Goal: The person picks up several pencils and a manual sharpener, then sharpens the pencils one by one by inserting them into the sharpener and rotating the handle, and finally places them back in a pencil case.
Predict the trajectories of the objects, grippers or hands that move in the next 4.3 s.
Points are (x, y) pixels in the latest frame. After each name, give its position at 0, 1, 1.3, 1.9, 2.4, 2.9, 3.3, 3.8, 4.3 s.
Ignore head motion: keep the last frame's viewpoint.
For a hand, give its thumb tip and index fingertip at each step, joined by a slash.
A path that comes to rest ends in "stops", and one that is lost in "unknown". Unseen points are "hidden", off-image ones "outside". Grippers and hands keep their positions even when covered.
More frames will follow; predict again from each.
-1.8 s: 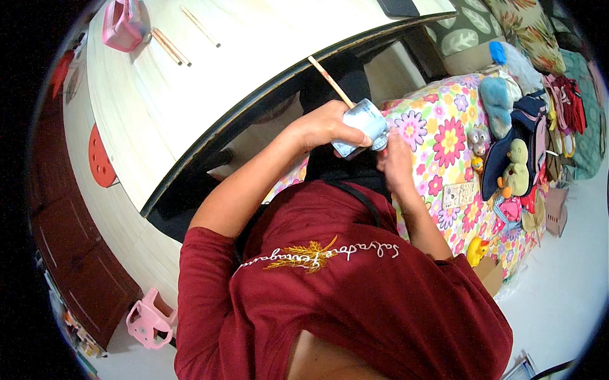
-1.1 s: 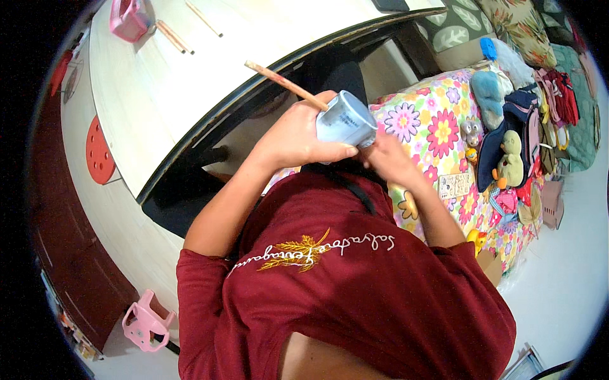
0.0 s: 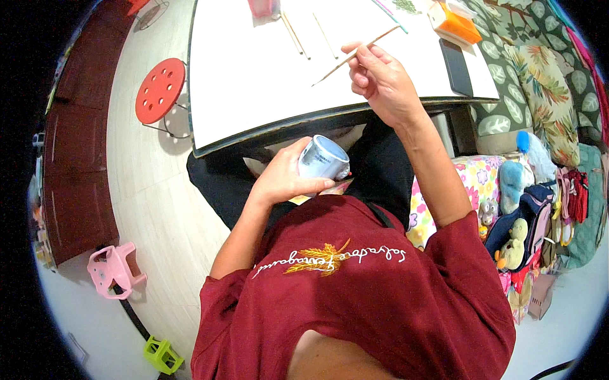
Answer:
light blue hand-crank pencil sharpener: (324, 161) (233, 97) (235, 101) (241, 104) (242, 105) (238, 104) (238, 98) (320, 118) (341, 150)
wooden pencil with red print: (356, 53) outside outside hidden hidden hidden hidden hidden hidden
pale wooden pencil: (325, 36) (325, 36) (325, 36) (325, 36) (325, 36) (325, 36) (325, 30) (339, 54) hidden
left hand: (332, 184)/(325, 152) (251, 104)/(231, 89) (255, 108)/(232, 92) (260, 115)/(232, 90) (260, 117)/(231, 91) (258, 115)/(232, 92) (256, 108)/(233, 89) (313, 142)/(312, 100) (335, 165)/(331, 134)
right hand: (364, 46)/(343, 49) outside outside outside outside (324, 19)/(339, 19) (330, 37)/(339, 39) (374, 27)/(370, 23) (335, 140)/(348, 123)

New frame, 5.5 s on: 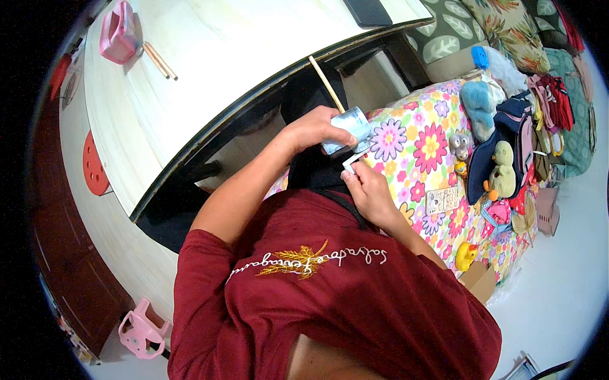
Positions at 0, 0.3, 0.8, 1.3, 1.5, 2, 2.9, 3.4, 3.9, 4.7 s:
light blue hand-crank pencil sharpener: (347, 130) (356, 127) (361, 124) (382, 108) (379, 110) (362, 120) (354, 125) (359, 123) (364, 119) (353, 135)
pale wooden pencil: (326, 84) (331, 81) (335, 79) (344, 71) (345, 72) (336, 77) (338, 79) (345, 78) (345, 77) (311, 87)
left hand: (353, 141)/(350, 133) (361, 139)/(357, 130) (368, 134)/(362, 127) (386, 114)/(380, 113) (386, 115)/(380, 116) (369, 126)/(363, 123) (361, 127)/(355, 123) (367, 123)/(360, 122) (371, 121)/(364, 118) (367, 155)/(359, 126)
right hand: (348, 172)/(352, 172) (389, 139)/(383, 148) (395, 132)/(386, 145) (405, 135)/(389, 152) (404, 137)/(389, 152) (375, 133)/(369, 142) (373, 137)/(370, 150) (385, 137)/(381, 144) (392, 130)/(387, 137) (404, 148)/(391, 173)

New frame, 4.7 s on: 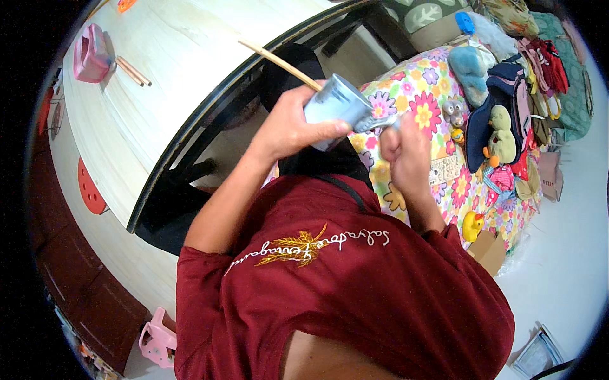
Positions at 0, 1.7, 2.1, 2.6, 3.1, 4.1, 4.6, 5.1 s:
light blue hand-crank pencil sharpener: (337, 110) (161, 160) (107, 170) (113, 169) (113, 165) (176, 156) (188, 161) (183, 149)
pale wooden pencil: (280, 65) (148, 24) (88, 49) hidden hidden hidden hidden hidden
tan wooden pencil: (135, 70) (135, 70) (135, 70) (135, 70) (140, 64) (83, 178) (92, 252) (112, 152)
left hand: (353, 129)/(342, 100) (168, 178)/(155, 146) (112, 178)/(105, 160) (120, 174)/(108, 159) (119, 171)/(108, 157) (188, 184)/(163, 145) (201, 189)/(179, 156) (199, 174)/(173, 127)
right hand: (394, 118)/(382, 146) (138, 33)/(134, 55) unknown

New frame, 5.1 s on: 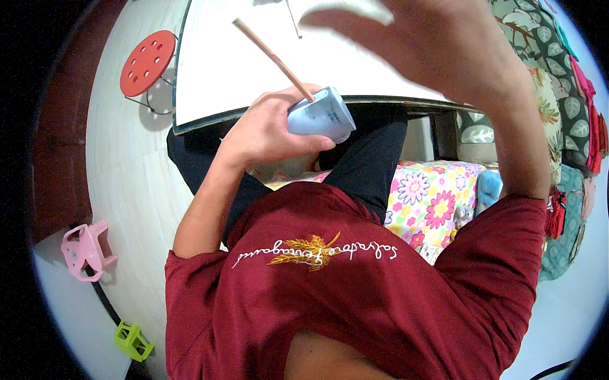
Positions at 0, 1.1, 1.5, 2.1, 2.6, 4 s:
light blue hand-crank pencil sharpener: (321, 117) (412, 168) (415, 167) (422, 166) (427, 165) (401, 152)
tan wooden pencil: (274, 60) (420, 126) (421, 126) (427, 126) (430, 126) (397, 97)
left hand: (325, 144)/(318, 94) (420, 170)/(411, 168) (423, 171)/(414, 167) (434, 169)/(424, 166) (437, 168)/(428, 165) (416, 174)/(412, 141)
right hand: (325, 15)/outside (399, 188)/(396, 189) (437, 187)/(424, 191) (443, 184)/(428, 188) (449, 183)/(434, 189) (422, 151)/(414, 155)

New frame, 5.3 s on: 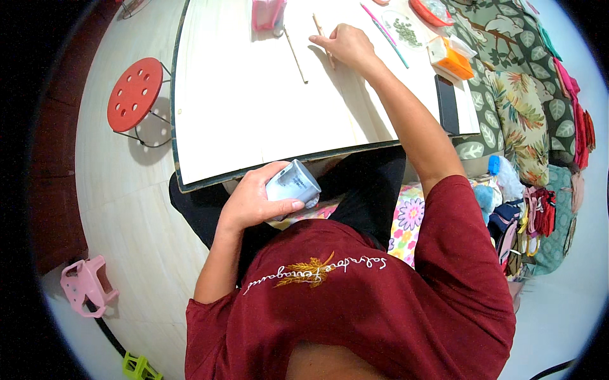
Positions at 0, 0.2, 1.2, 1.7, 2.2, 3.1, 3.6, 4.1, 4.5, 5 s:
light blue hand-crank pencil sharpener: (293, 186) (295, 180) (334, 188) (345, 193) (333, 172) (409, 207) (418, 197) (420, 195) (409, 196) (413, 194)
tan wooden pencil: (295, 54) (296, 56) (424, 150) (399, 172) (301, 126) (402, 166) (414, 160) stops
left hand: (302, 207)/(295, 172) (303, 202)/(295, 165) (329, 213)/(328, 173) (333, 213)/(341, 174) (341, 199)/(324, 152) (418, 214)/(405, 203) (427, 202)/(413, 197) (427, 197)/(415, 197) (422, 199)/(410, 196) (427, 196)/(414, 191)
right hand: (313, 43)/(332, 47) (290, 58)/(308, 47) (422, 145)/(399, 130) (374, 173)/(363, 168) (385, 128)/(367, 114) (414, 215)/(398, 222) (441, 209)/(428, 216) (426, 221)/(416, 226) (398, 220)/(389, 228) (414, 211)/(404, 217)

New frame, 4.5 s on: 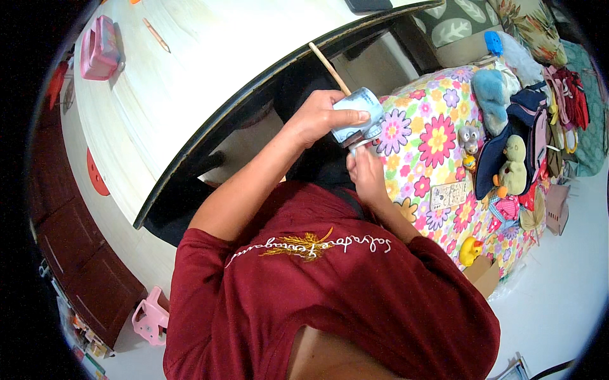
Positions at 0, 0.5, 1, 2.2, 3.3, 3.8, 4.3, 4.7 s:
light blue hand-crank pencil sharpener: (358, 117) (362, 111) (378, 122) (298, 172) (141, 175) (141, 180) (142, 180) (144, 175)
tan wooden pencil: (329, 68) (330, 66) (344, 68) (272, 20) (170, 19) (154, 28) stops
left hand: (366, 117)/(357, 116) (370, 111)/(362, 108) (389, 131)/(376, 118) (296, 194)/(290, 156) (133, 194)/(141, 164) (132, 198)/(140, 170) (133, 198)/(140, 169) (138, 197)/(140, 164)
right hand: (361, 150)/(355, 163) (379, 132)/(373, 142) (398, 133)/(387, 148) (278, 2)/(273, 15) (164, 16)/(183, 15) outside/(183, 4) (172, 3)/(184, 6) (170, 2)/(186, 1)

